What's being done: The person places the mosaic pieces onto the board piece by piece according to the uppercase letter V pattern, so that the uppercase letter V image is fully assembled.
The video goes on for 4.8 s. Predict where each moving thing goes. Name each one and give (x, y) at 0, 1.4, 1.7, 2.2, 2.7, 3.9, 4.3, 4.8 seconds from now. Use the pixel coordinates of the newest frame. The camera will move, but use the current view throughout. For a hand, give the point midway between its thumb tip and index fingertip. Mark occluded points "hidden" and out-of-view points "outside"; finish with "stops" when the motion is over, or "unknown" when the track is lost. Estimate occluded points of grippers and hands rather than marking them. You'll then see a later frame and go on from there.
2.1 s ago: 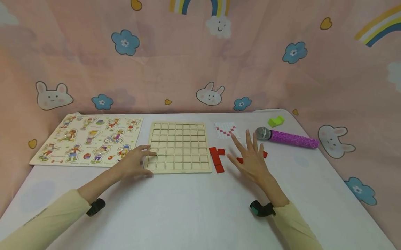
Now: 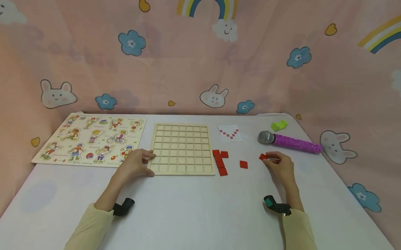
red square mosaic tile: (263, 157) (227, 151) (218, 152) (200, 154) (189, 158) (184, 160) stops
right hand: (270, 157) (235, 150) (225, 151) (208, 152) (197, 156) (191, 157) stops

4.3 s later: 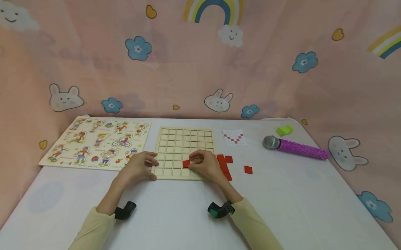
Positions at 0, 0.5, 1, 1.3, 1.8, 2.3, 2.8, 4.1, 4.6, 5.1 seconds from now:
red square mosaic tile: (248, 169) (248, 169) (248, 169) (248, 169) (248, 169) (248, 169) (248, 169) (248, 164) (245, 160) (232, 159)
right hand: (195, 162) (195, 162) (195, 162) (194, 162) (203, 160) (217, 158) (249, 161) (258, 163) (255, 159) (242, 157)

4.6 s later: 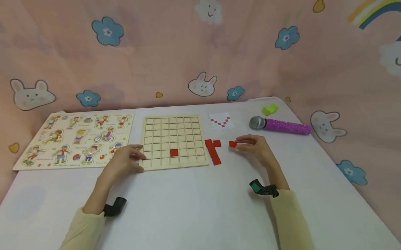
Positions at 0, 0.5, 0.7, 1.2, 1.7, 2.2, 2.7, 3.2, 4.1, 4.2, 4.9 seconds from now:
red square mosaic tile: (232, 144) (220, 145) (213, 145) (204, 143) (195, 142) (186, 142) (177, 143) (172, 145) (166, 147) stops
right hand: (242, 143) (230, 142) (224, 142) (213, 141) (204, 139) (195, 139) (187, 140) (180, 143) (175, 143) (175, 143) (203, 140)

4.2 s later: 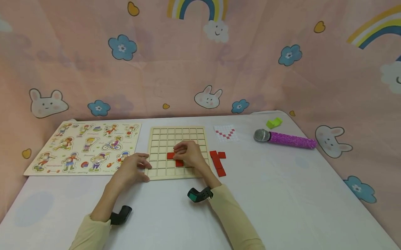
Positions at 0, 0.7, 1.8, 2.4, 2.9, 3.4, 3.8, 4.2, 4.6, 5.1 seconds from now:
red square mosaic tile: (222, 155) hidden (223, 153) (216, 148) (205, 147) (196, 146) (190, 146) (187, 147) (187, 148) (183, 146)
right hand: (180, 153) (208, 150) (231, 152) (225, 146) (213, 145) (205, 143) (198, 143) (194, 144) (195, 145) (192, 144)

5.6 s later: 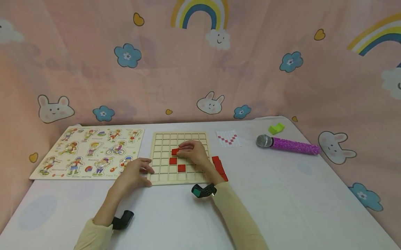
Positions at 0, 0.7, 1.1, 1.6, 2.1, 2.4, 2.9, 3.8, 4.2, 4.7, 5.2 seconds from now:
red square mosaic tile: (175, 151) (167, 153) stops
red square mosaic tile: (224, 178) (224, 178) (224, 178) (224, 178) (224, 178) (224, 178) (224, 178) (221, 180) (220, 182) (221, 177) (211, 166)
right hand: (184, 150) (176, 151) (175, 151) (183, 149) (208, 149) (225, 153) (233, 175) (231, 179) (230, 180) (230, 176) (219, 165)

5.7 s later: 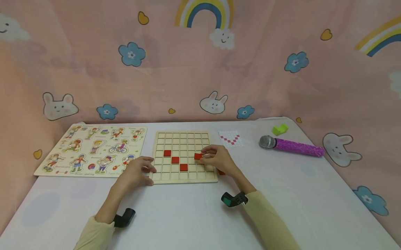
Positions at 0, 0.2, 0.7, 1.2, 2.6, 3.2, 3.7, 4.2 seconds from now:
red square mosaic tile: (198, 156) (194, 153) (185, 147) (176, 146) (160, 147) stops
right hand: (207, 156) (203, 152) (194, 147) (185, 145) (170, 144) (217, 150) (228, 153) (230, 156)

